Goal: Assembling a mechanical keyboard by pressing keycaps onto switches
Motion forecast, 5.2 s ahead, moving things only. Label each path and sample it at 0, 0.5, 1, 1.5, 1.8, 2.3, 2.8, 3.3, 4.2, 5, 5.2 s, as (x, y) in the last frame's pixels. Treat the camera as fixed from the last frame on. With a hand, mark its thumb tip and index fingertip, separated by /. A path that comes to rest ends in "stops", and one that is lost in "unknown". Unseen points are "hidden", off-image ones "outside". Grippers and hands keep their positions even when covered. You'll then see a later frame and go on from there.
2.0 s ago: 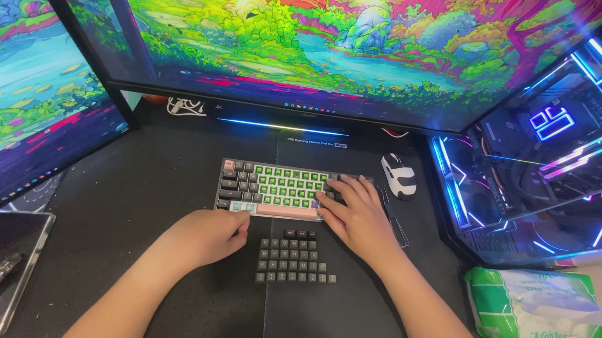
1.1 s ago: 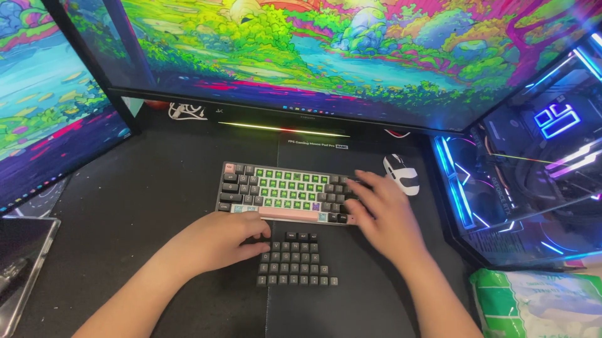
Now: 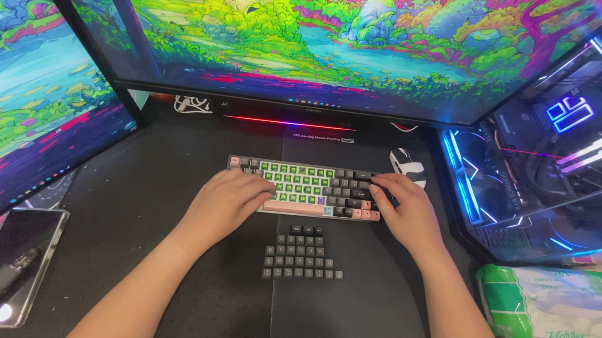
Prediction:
gray D keycap: (270, 251) (270, 251) (270, 251) (269, 249) (269, 243) (273, 206) (272, 182) stops
gray 0 keycap: (339, 274) (339, 274) (339, 274) (339, 274) (339, 274) (339, 274) (339, 274) (339, 274) (351, 173) (332, 172) (332, 172)
left hand: (267, 198)/(272, 190) (269, 204)/(268, 203) (269, 221)/(275, 207) (267, 251)/(268, 249) (265, 243)/(268, 241) (271, 214)/(278, 207) (267, 193)/(270, 190) (265, 205)/(272, 186) (258, 240)/(250, 251) (248, 235)/(243, 244) (247, 234)/(242, 242)
right hand: (373, 190)/(371, 180) (370, 193)/(368, 181) (366, 198)/(358, 193) (362, 204)/(356, 202) (359, 206)/(352, 204) (357, 209)/(350, 207) (347, 229)/(344, 231) (345, 295)/(346, 266) (351, 181)/(354, 170) (334, 177)/(331, 172) (333, 182)/(330, 173)

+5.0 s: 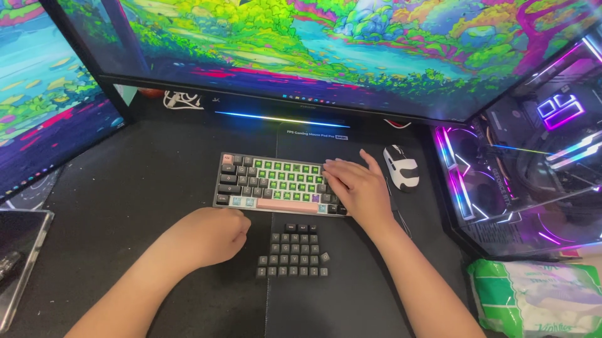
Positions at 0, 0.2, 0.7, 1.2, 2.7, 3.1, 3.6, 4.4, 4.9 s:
gray O keycap: (325, 257) (325, 257) (325, 257) (326, 258) (320, 176) stops
gray 9 keycap: (324, 271) (324, 271) (324, 271) (324, 271) (324, 271) (324, 271) (324, 271) (334, 252) (325, 165)
right hand: (327, 175)/(324, 169) (326, 179)/(323, 170) (335, 218)/(332, 217) (332, 263)/(329, 260) (326, 183)/(321, 178) (324, 191)/(318, 180) (318, 208)/(313, 188) (337, 260)/(335, 255) (328, 170)/(326, 163)

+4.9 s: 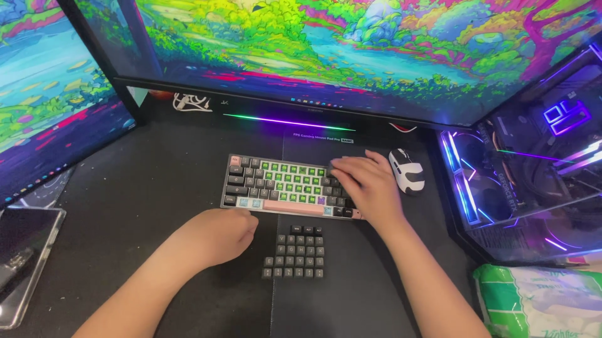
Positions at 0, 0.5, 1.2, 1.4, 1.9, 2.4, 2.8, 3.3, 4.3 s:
gray E keycap: (268, 262) (268, 262) (268, 262) (268, 261) (268, 259) (268, 257) (266, 233) (269, 174) hidden
left hand: (246, 233)/(243, 240) (245, 233)/(243, 240) (255, 238)/(256, 240) (270, 253)/(271, 236) (266, 264)/(266, 253) (259, 260)/(263, 257) (259, 239)/(267, 232) (262, 178)/(267, 172) (267, 198)/(271, 183)
right hand: (334, 173)/(331, 166) (326, 178)/(321, 172) (324, 184)/(318, 172) (323, 185)/(319, 172) (399, 180)/(391, 172) (394, 184)/(386, 178) (391, 183)/(388, 179) (395, 182)/(392, 176) (385, 182)/(383, 180)

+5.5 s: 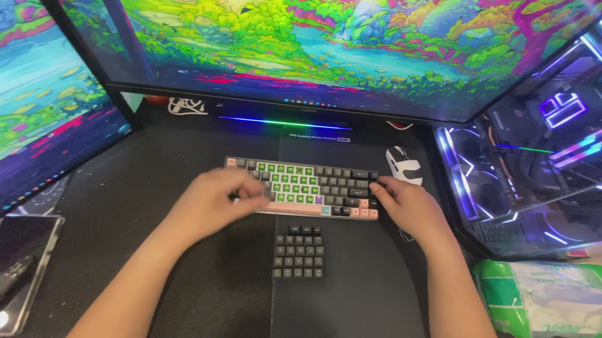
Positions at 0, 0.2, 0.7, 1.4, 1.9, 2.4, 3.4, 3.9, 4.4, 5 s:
gray 3 keycap: (265, 192) (260, 158) (263, 165) stops
gray 8 keycap: (318, 272) (318, 272) (318, 272) (318, 272) (318, 272) (318, 278) (310, 169) stops
left hand: (265, 204)/(260, 199) (255, 164)/(260, 156) (259, 170)/(263, 168) (261, 181)/(262, 175) (266, 237)/(250, 242) (261, 234)/(248, 236) (255, 235)/(250, 242) stops
right hand: (376, 187)/(381, 182) (376, 188)/(381, 182) (375, 190)/(382, 183) (331, 239)/(325, 238) (326, 282)/(327, 273) (324, 285)/(317, 281) (312, 174)/(309, 165) (310, 175)/(308, 166) (323, 215)/(317, 215) (322, 228)/(315, 223)

